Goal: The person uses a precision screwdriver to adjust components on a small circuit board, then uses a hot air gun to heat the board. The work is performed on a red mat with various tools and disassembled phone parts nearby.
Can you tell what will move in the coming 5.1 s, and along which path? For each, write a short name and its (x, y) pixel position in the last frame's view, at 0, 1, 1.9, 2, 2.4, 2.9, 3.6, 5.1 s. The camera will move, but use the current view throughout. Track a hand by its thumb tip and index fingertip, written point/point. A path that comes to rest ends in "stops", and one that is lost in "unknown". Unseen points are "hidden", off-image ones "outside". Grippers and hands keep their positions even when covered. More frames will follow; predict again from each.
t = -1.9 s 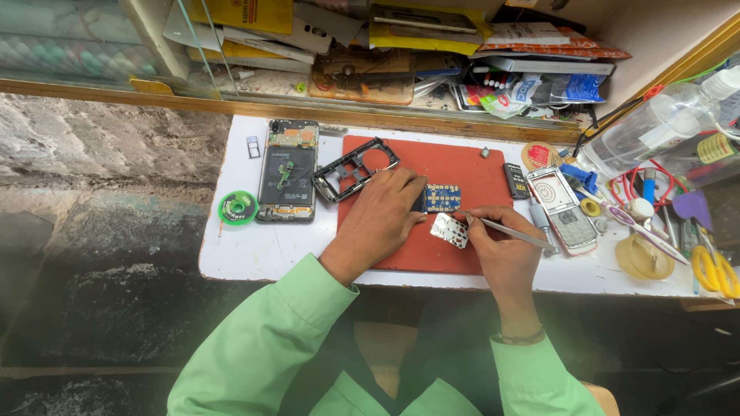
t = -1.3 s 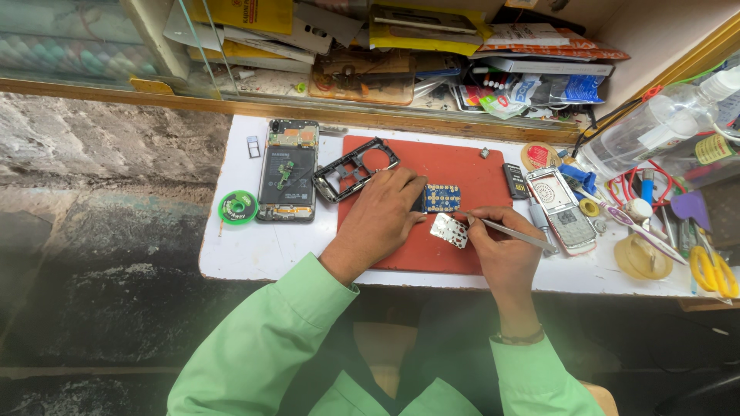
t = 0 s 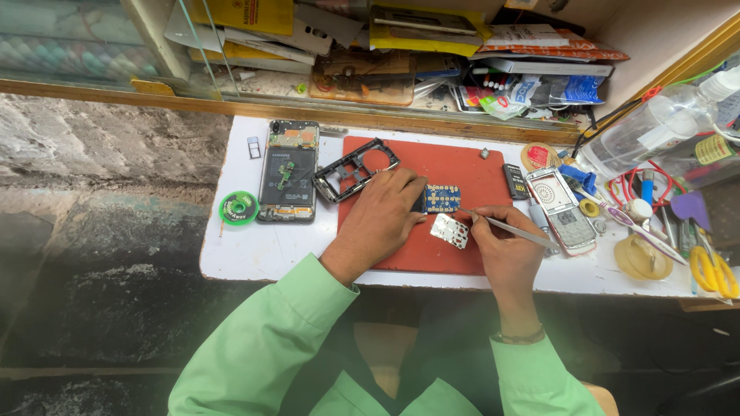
thin metal precision tool: (517, 231) (523, 235) (527, 217) stops
purple and white toothbrush: (644, 233) (644, 233) (644, 233) (644, 233) (633, 222) (519, 230) (480, 241) (571, 219)
right hand: (476, 216)/(477, 212) (479, 216)/(480, 214) (579, 209)/(593, 210) (618, 219)/(632, 215) (628, 231)/(638, 229) (531, 261)/(534, 241) (488, 270)/(483, 248) (464, 248)/(467, 233)

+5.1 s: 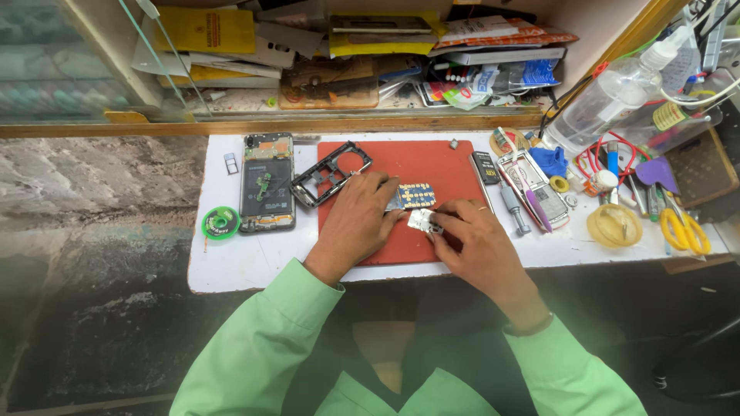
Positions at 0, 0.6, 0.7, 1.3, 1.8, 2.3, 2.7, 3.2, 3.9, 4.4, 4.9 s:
blue phone circuit board: (408, 196) (408, 203) (409, 203) (422, 216) (422, 264) (414, 293) (415, 254) (405, 226) (411, 206) (417, 200) (417, 199)
white keypad dome sheet: (424, 221) (429, 164) (418, 171) (534, 151) stops
left hand: (403, 217)/(397, 183) (400, 221)/(398, 189) (400, 221)/(396, 190) (423, 236)/(406, 191) (406, 276)/(408, 235) (395, 274)/(398, 248) (394, 267)/(398, 231) (392, 239)/(390, 210) (397, 214)/(392, 188) (402, 206)/(398, 180) (402, 205)/(398, 179)
right hand: (438, 235)/(438, 221) (442, 178)/(442, 174) (430, 183)/(429, 178) (687, 166)/(700, 148) outside outside outside outside outside outside outside

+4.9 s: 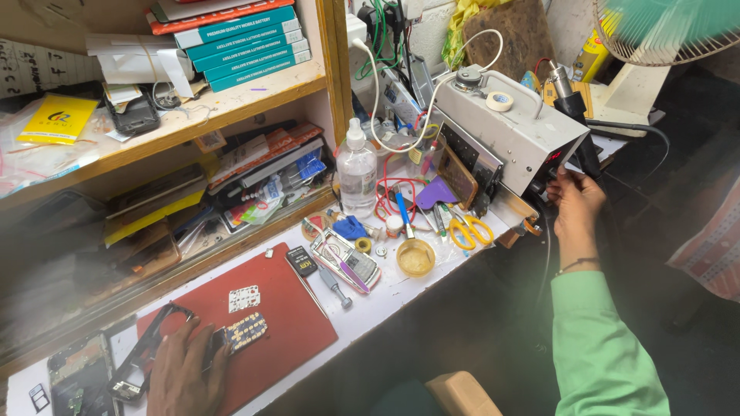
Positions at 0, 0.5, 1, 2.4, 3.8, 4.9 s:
blue phone circuit board: (239, 334) (242, 334) (239, 333) (271, 287) (234, 338) (217, 354)
hot air gun: (576, 120) (576, 120) (577, 125) outside (99, 385) outside
left hand: (225, 349)/(210, 328) (227, 349)/(211, 328) (224, 348)/(209, 326) (268, 309)/(254, 278) (235, 359)/(217, 328) (221, 377)/(198, 344)
right hand: (561, 165)/(561, 172) (601, 158)/(567, 168) (619, 158)/(577, 163) (374, 368)/(372, 328) (254, 281)/(250, 270) outside/(297, 385)

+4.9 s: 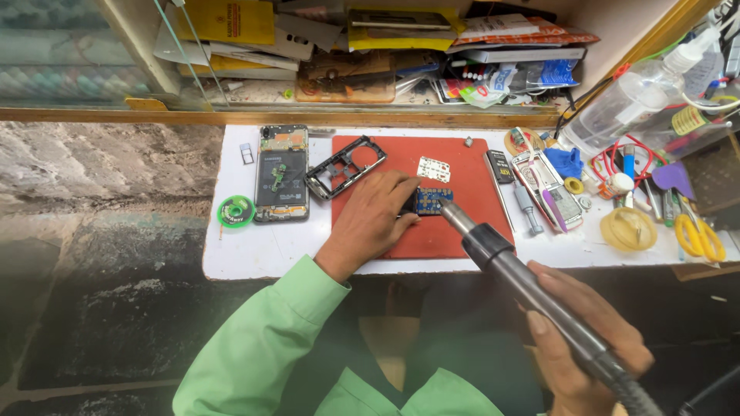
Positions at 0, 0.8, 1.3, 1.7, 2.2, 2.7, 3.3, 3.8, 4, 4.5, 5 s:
hot air gun: (523, 284) (501, 278) (509, 277) (491, 278) (498, 283) (500, 281) (508, 272) (506, 284) (523, 287) (509, 286) (513, 280)
right hand: (537, 310)/(551, 273) (505, 301)/(523, 270) (514, 300)/(532, 269) (497, 301)/(516, 270) (502, 307)/(517, 274) (510, 306)/(524, 274) (514, 293)/(529, 264) (513, 303)/(529, 273) (531, 305)/(545, 278) (518, 305)/(533, 276) (520, 300)/(535, 271)

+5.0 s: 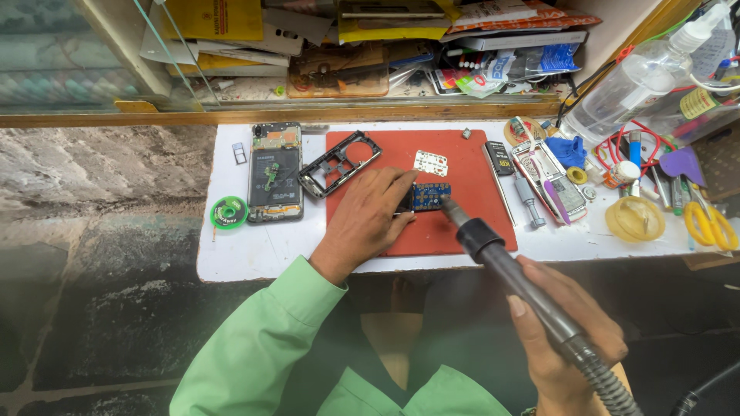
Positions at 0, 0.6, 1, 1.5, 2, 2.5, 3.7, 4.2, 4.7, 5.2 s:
hot air gun: (510, 275) (494, 281) (496, 270) (496, 277) (502, 269) (558, 277) (478, 287) (476, 279) (476, 280) (474, 269)
left hand: (413, 220)/(415, 174) (413, 220)/(415, 174) (413, 221)/(416, 174) (413, 220)/(416, 174) (410, 221)/(415, 173) (409, 212)/(406, 166) (392, 189)/(390, 172) (385, 186)/(391, 172) (395, 200)/(393, 172) (398, 210)/(397, 171)
right hand: (518, 296)/(533, 265) (500, 302)/(515, 267) (506, 292)/(523, 259) (505, 299)/(521, 264) (512, 293)/(527, 259) (595, 316)/(593, 283) (479, 317)/(499, 288) (478, 310)/(497, 277) (479, 307)/(498, 274) (475, 294)/(500, 262)

